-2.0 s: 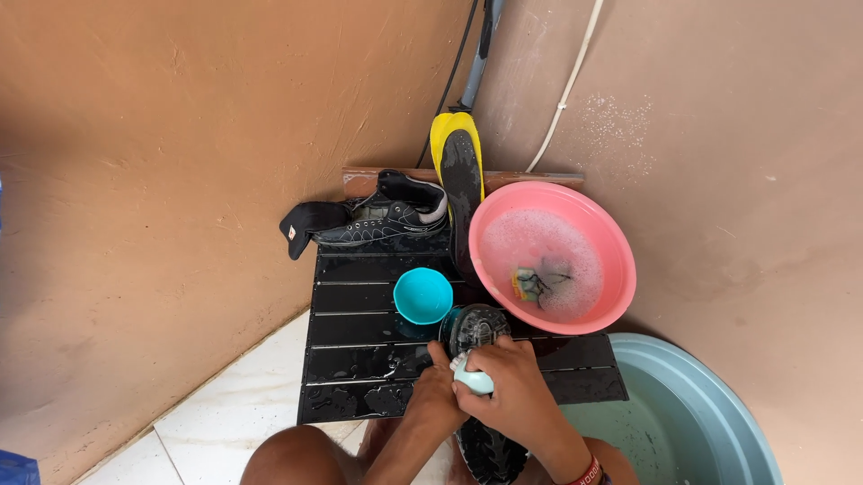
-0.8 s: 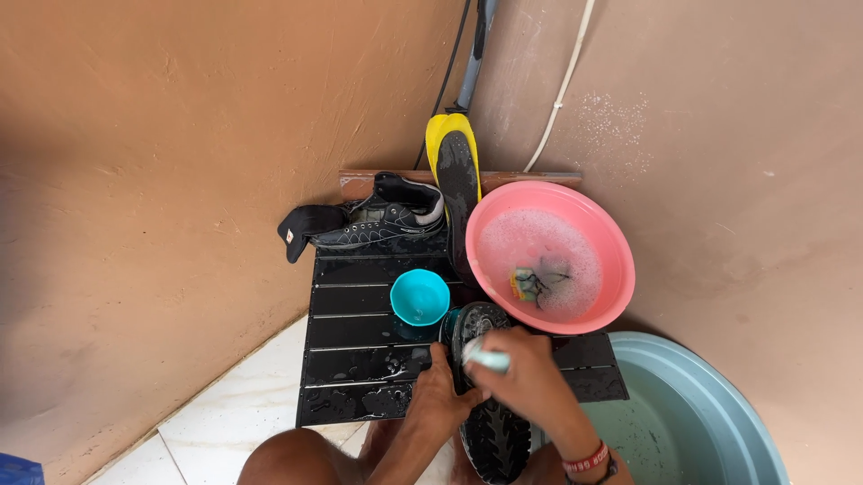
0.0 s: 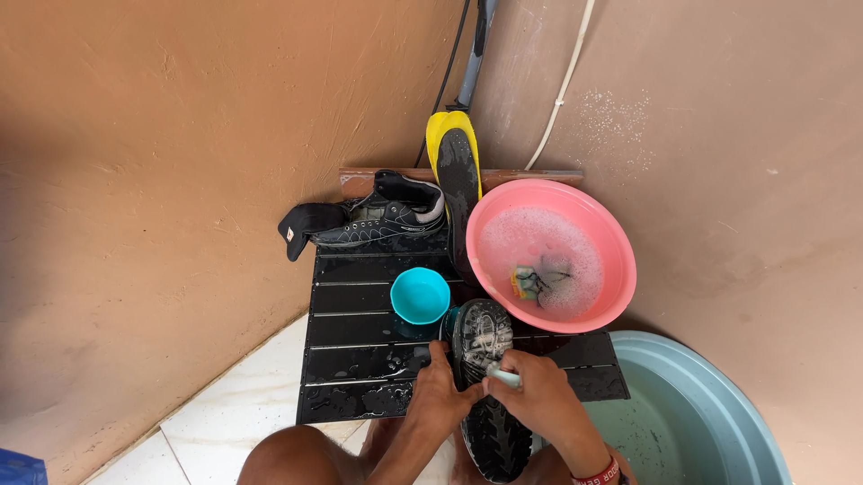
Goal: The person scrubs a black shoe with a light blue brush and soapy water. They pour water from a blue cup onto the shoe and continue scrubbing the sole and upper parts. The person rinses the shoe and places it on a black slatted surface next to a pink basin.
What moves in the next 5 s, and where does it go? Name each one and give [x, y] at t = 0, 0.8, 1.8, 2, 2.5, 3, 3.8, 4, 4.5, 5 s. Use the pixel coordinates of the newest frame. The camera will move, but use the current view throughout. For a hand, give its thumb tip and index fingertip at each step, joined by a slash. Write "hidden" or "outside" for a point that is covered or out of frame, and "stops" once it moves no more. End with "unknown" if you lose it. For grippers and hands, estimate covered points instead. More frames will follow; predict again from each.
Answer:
light blue scrub brush: [502, 376] [474, 365] [500, 332] [475, 345] [501, 327] [481, 355] [462, 335] [499, 299] [485, 305] [499, 310]
right hand: [484, 381]/[512, 387] [458, 367]/[484, 379] [482, 341]/[491, 342] [464, 351]/[482, 355] [481, 333]/[501, 342] [478, 362]/[496, 363] [457, 339]/[474, 339] [475, 306]/[487, 311] [460, 307]/[473, 311] [483, 309]/[492, 315]

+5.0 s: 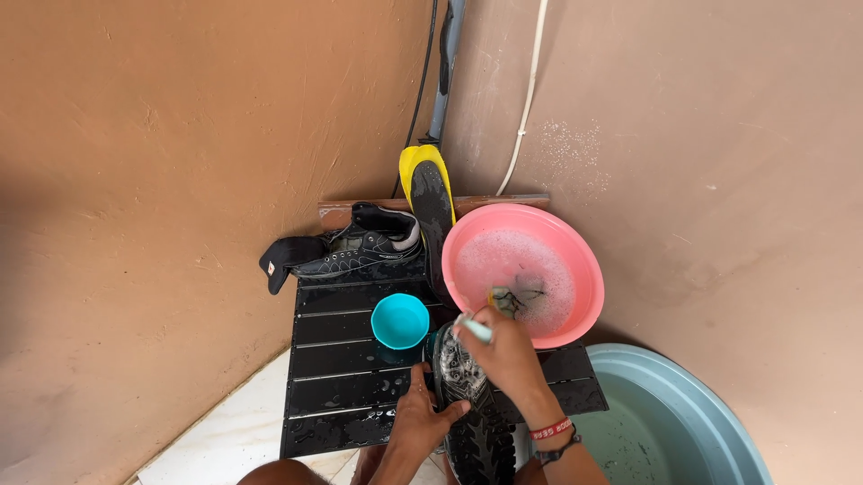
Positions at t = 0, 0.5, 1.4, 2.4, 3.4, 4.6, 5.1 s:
black shoe: [473, 404] [475, 419] [475, 408] [453, 383] [454, 371] [454, 368] [441, 355]
light blue scrub brush: [475, 327] [438, 345] [462, 348] [513, 334] [495, 367] [533, 282] [526, 278]
left hand: [467, 403]/[434, 369] [468, 405]/[427, 367] [470, 405]/[431, 367] [439, 376]/[430, 333] [462, 378]/[409, 310] [433, 392]/[423, 318] [412, 368]/[401, 298]
right hand: [459, 328]/[468, 333] [425, 341]/[443, 348] [441, 354]/[456, 365] [531, 316]/[534, 332] [517, 355]/[515, 371] [577, 264]/[571, 295] [563, 267]/[555, 281]

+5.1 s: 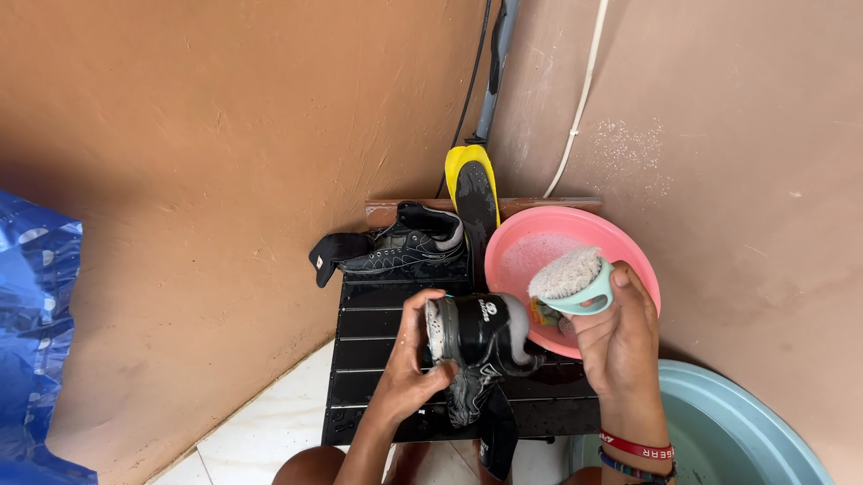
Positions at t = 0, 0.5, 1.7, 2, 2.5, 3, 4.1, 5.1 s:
black shoe: [481, 357] [466, 342] [464, 346] [467, 354] [452, 360] stops
light blue scrub brush: [574, 283] [552, 294] [544, 303] [542, 311] [489, 372] [480, 373] [492, 381] [489, 354]
left hand: [451, 368]/[443, 297] [444, 335]/[414, 282] [473, 336]/[465, 298] [479, 351]/[463, 315] [458, 346]/[443, 304] [444, 343]/[439, 308] [431, 340]/[432, 307] [438, 344]/[423, 300]
right hand: [616, 273]/[607, 288] [571, 288]/[571, 303] [560, 288]/[557, 303] [551, 293]/[551, 314] [480, 368]/[498, 380] [470, 368]/[490, 379] [478, 379]/[499, 385] [476, 339]/[495, 355]

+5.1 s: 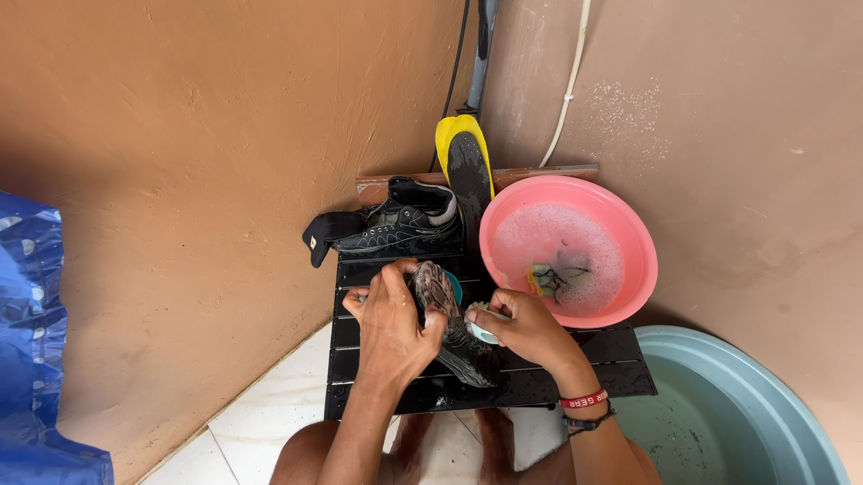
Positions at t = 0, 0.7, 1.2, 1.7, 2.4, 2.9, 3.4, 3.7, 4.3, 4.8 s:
black shoe: [444, 330] [446, 332] [452, 333] [446, 334] [449, 335] [452, 333] [428, 321] [445, 340] [463, 335] [448, 331]
light blue scrub brush: [484, 325] [493, 327] [501, 289] [493, 319] [478, 304] [476, 286] [450, 324] [459, 301] [494, 284] [462, 287]
left hand: [431, 316]/[414, 274] [452, 337]/[431, 254] [451, 310]/[414, 254] [448, 347]/[439, 273] [451, 363]/[445, 276] [447, 362]/[444, 280] [437, 366]/[443, 282] [449, 363]/[446, 287] [447, 362]/[446, 284] [440, 358]/[441, 284]
right hand: [471, 310]/[491, 326] [478, 302]/[493, 325] [499, 282]/[506, 309] [474, 322]/[491, 317] [457, 325]/[471, 300] [442, 314]/[464, 292] [424, 355]/[446, 327] [423, 326]/[449, 302] [470, 293]/[480, 272] [445, 295]/[463, 282]

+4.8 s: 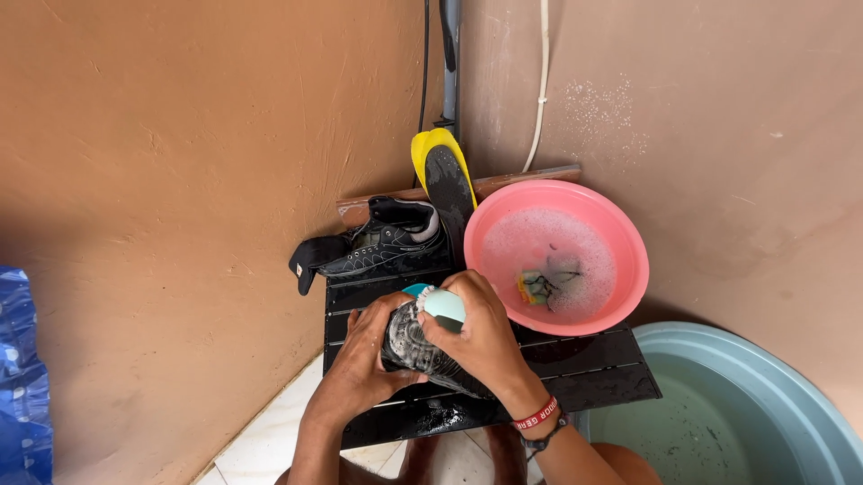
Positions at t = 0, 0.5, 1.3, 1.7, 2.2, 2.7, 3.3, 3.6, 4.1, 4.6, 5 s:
light blue scrub brush: [441, 306] [446, 307] [454, 299] [442, 305] [450, 305] [459, 311] [457, 351] [467, 309] [463, 321] [462, 330] [453, 330]
right hand: [424, 316]/[442, 301] [424, 324]/[436, 308] [430, 315]/[444, 296] [422, 322]/[438, 308] [426, 324]/[442, 304] [434, 333]/[457, 311] [446, 379]/[450, 348] [445, 338]/[455, 317] [446, 346]/[457, 324] [446, 360]/[459, 341] [431, 354]/[446, 340]

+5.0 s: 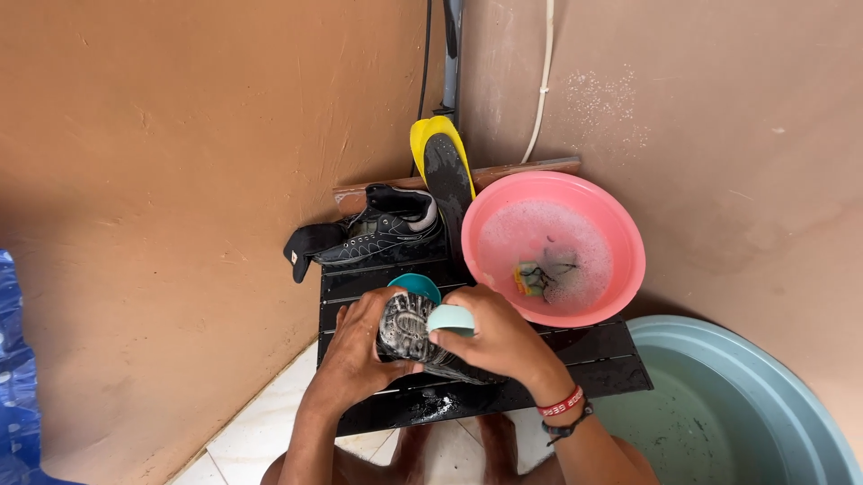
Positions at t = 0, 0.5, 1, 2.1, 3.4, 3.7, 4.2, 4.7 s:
black shoe: [429, 344] [417, 336] [419, 339] [432, 342] [410, 332] [435, 343] [425, 345] [406, 327]
light blue scrub brush: [449, 319] [440, 354] [444, 333] [451, 316] [431, 351] [445, 297] [436, 317] [418, 353]
right hand: [427, 343]/[442, 330] [429, 380]/[439, 359] [427, 355]/[437, 338] [433, 346]/[442, 327] [416, 376]/[420, 351] [417, 322]/[434, 304] [411, 347]/[423, 324] [396, 369]/[407, 345]

